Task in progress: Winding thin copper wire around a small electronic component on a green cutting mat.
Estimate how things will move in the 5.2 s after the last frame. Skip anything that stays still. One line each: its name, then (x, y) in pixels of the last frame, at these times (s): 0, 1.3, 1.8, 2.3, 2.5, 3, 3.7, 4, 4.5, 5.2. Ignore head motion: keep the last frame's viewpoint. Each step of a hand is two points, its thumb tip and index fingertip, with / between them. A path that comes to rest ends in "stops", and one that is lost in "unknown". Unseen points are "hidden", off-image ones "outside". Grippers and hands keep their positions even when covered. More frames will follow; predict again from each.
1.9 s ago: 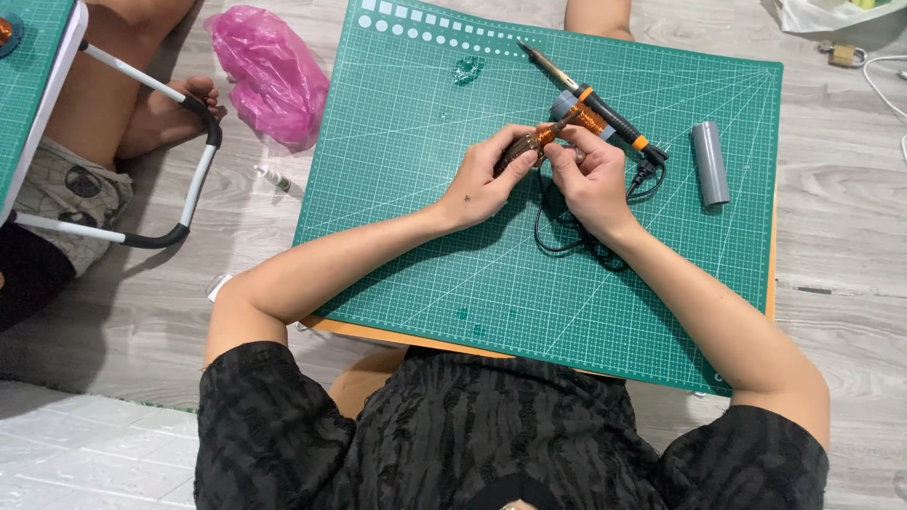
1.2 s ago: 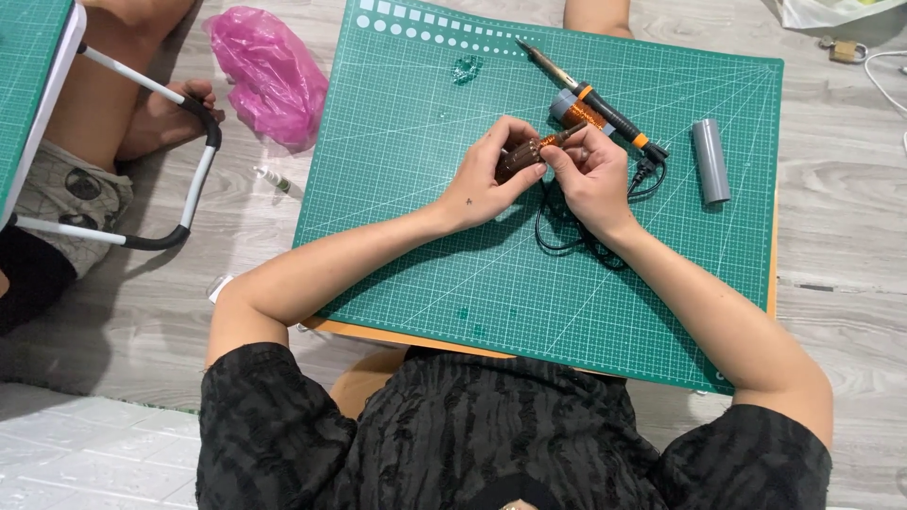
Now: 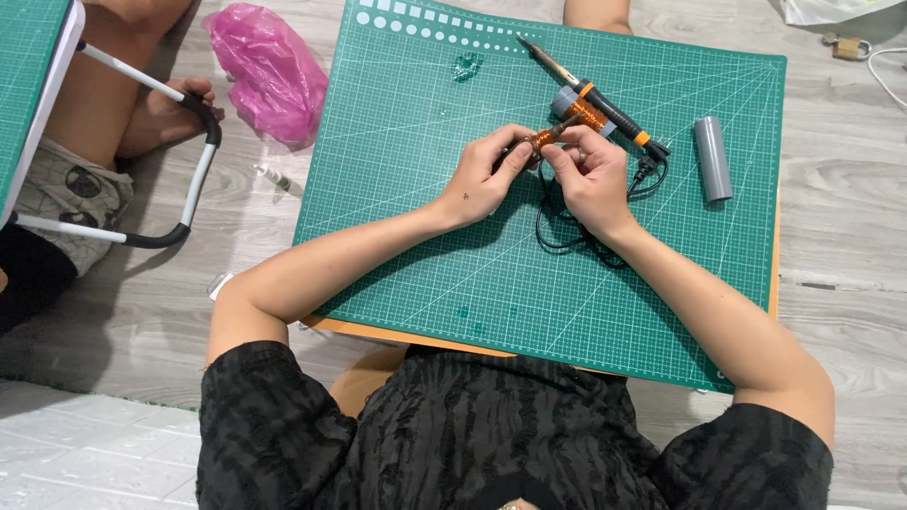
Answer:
left hand: (530, 141)/(547, 147) (542, 157)/(539, 131) (541, 156)/(541, 132) (540, 153)/(542, 134) (539, 151)/(543, 133) (538, 150)/(548, 136) (537, 149)/(548, 138) (542, 156)/(540, 132) (537, 152)/(547, 124) (540, 151)/(548, 122)

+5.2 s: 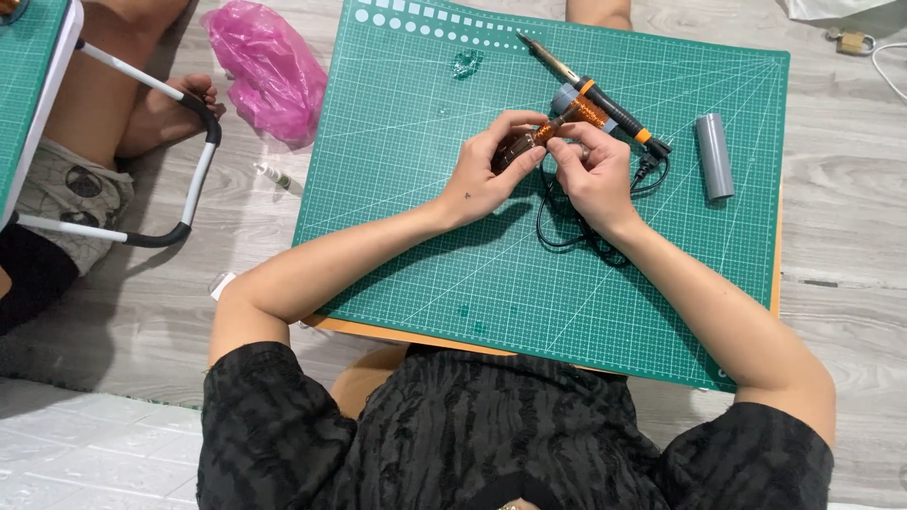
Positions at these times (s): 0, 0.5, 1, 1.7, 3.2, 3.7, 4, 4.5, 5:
brown motor rotor with copper windings: (523, 144) (526, 152) (523, 137) (520, 129) (521, 143) (521, 171) (522, 169) (522, 158) (520, 144)
left hand: (541, 150)/(548, 120) (540, 152)/(555, 139) (534, 133)/(539, 156) (532, 123)/(541, 145) (532, 123)/(537, 157) (542, 127)/(540, 162) (546, 132)/(545, 159) (537, 119)/(549, 142) (521, 104)/(539, 119)
right hand: (557, 141)/(548, 134) (543, 153)/(539, 143) (541, 151)/(535, 128) (657, 460)/(715, 480) (531, 212)/(527, 197) (557, 182)/(542, 167) (565, 184)/(542, 180) (545, 194)/(536, 194) (533, 203)/(532, 205)

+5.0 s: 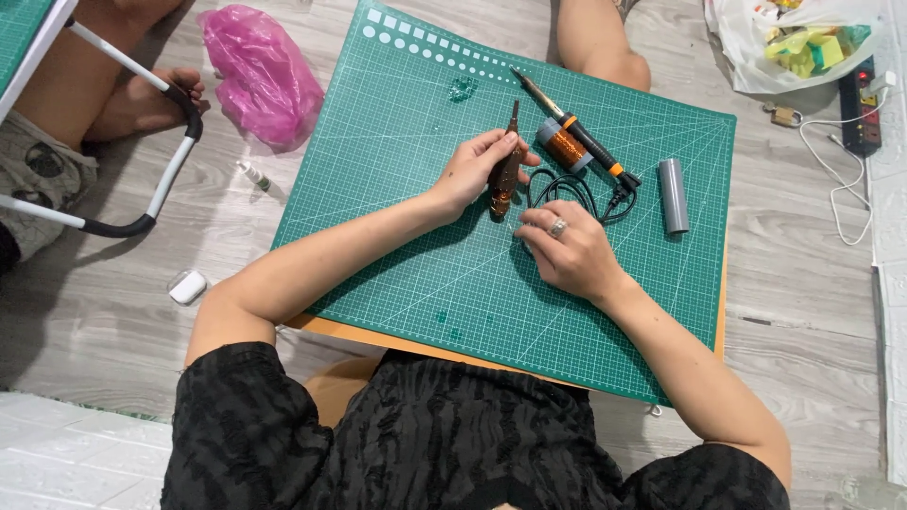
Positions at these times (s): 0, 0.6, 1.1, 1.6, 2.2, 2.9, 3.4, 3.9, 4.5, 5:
brown motor rotor with copper windings: (506, 170) (505, 166) (504, 165) (507, 165) (497, 156) (502, 167) (501, 168) (495, 155) stops
left hand: (511, 133)/(526, 150) (510, 130)/(525, 145) (508, 129)/(523, 145) (512, 129)/(525, 147) (494, 118)/(514, 138) (509, 130)/(521, 148) (509, 130)/(522, 149) (492, 116)/(509, 136) (484, 110)/(504, 127) (494, 116)/(511, 136)
right hand: (519, 225)/(517, 226) (522, 251)/(550, 266) (524, 243)/(522, 231) (536, 227)/(528, 218) (528, 236)/(526, 243) (520, 227)/(515, 206) (521, 215)/(508, 205) (513, 244)/(500, 248) (511, 238)/(493, 243) (565, 225)/(546, 217)

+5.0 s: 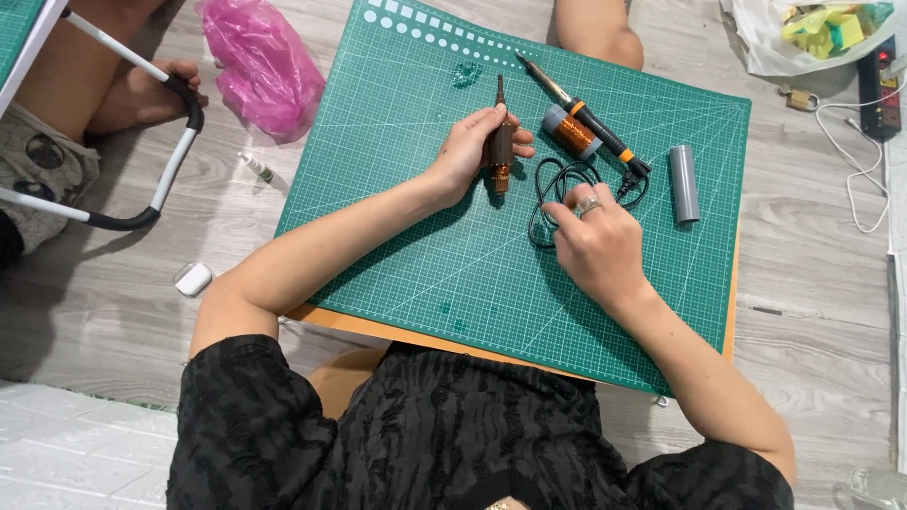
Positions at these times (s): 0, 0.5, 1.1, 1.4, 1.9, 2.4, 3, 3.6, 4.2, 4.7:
brown motor rotor with copper windings: (500, 144) (506, 153) (515, 173) (514, 171) (501, 150) (505, 163) (531, 199) stops
left hand: (498, 104)/(516, 124) (511, 116)/(524, 136) (531, 133)/(535, 163) (528, 132)/(537, 156) (497, 109)/(514, 130) (515, 124)/(524, 147) (551, 192)/(544, 213) stops
right hand: (572, 216)/(552, 208) (556, 228)/(535, 219) (536, 209)/(523, 187) (520, 221)/(509, 215) (526, 273)/(519, 288) (616, 223)/(584, 234) (537, 228)/(555, 207) (541, 222)/(545, 211) stops

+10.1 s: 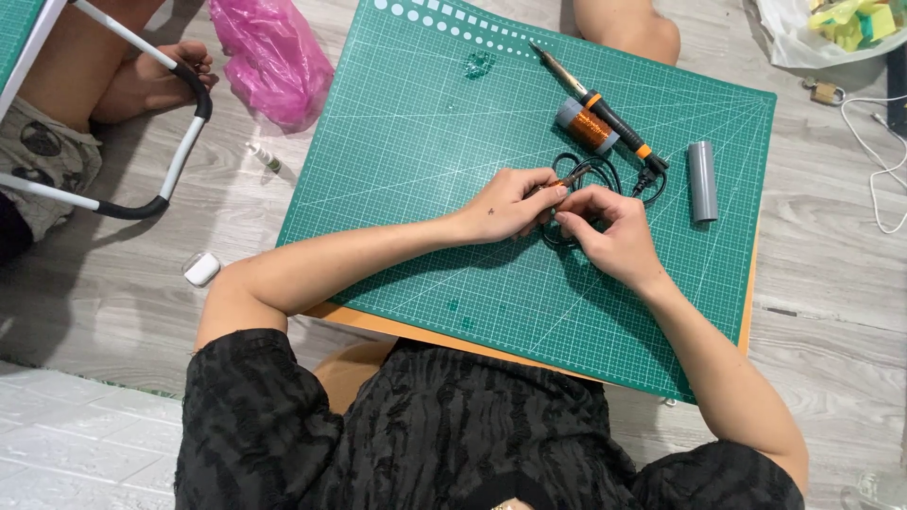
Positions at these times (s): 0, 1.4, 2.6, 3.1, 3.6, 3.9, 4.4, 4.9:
brown motor rotor with copper windings: (537, 195) (537, 207) (544, 231) (545, 220) (544, 198) (543, 192) (544, 202) (547, 214)
left hand: (559, 187)/(553, 208) (562, 213)/(562, 203) (563, 239)/(576, 200) (568, 228)/(568, 215) (564, 189)/(562, 193) (561, 177)/(559, 185) (566, 212)/(568, 180) (564, 229)/(574, 201)
right hand: (559, 217)/(558, 213) (577, 210)/(567, 204) (575, 214)/(581, 203) (574, 210)/(577, 206) (583, 194)/(573, 199) (581, 201)/(577, 205) (578, 216)/(572, 210) (583, 219)/(577, 211)

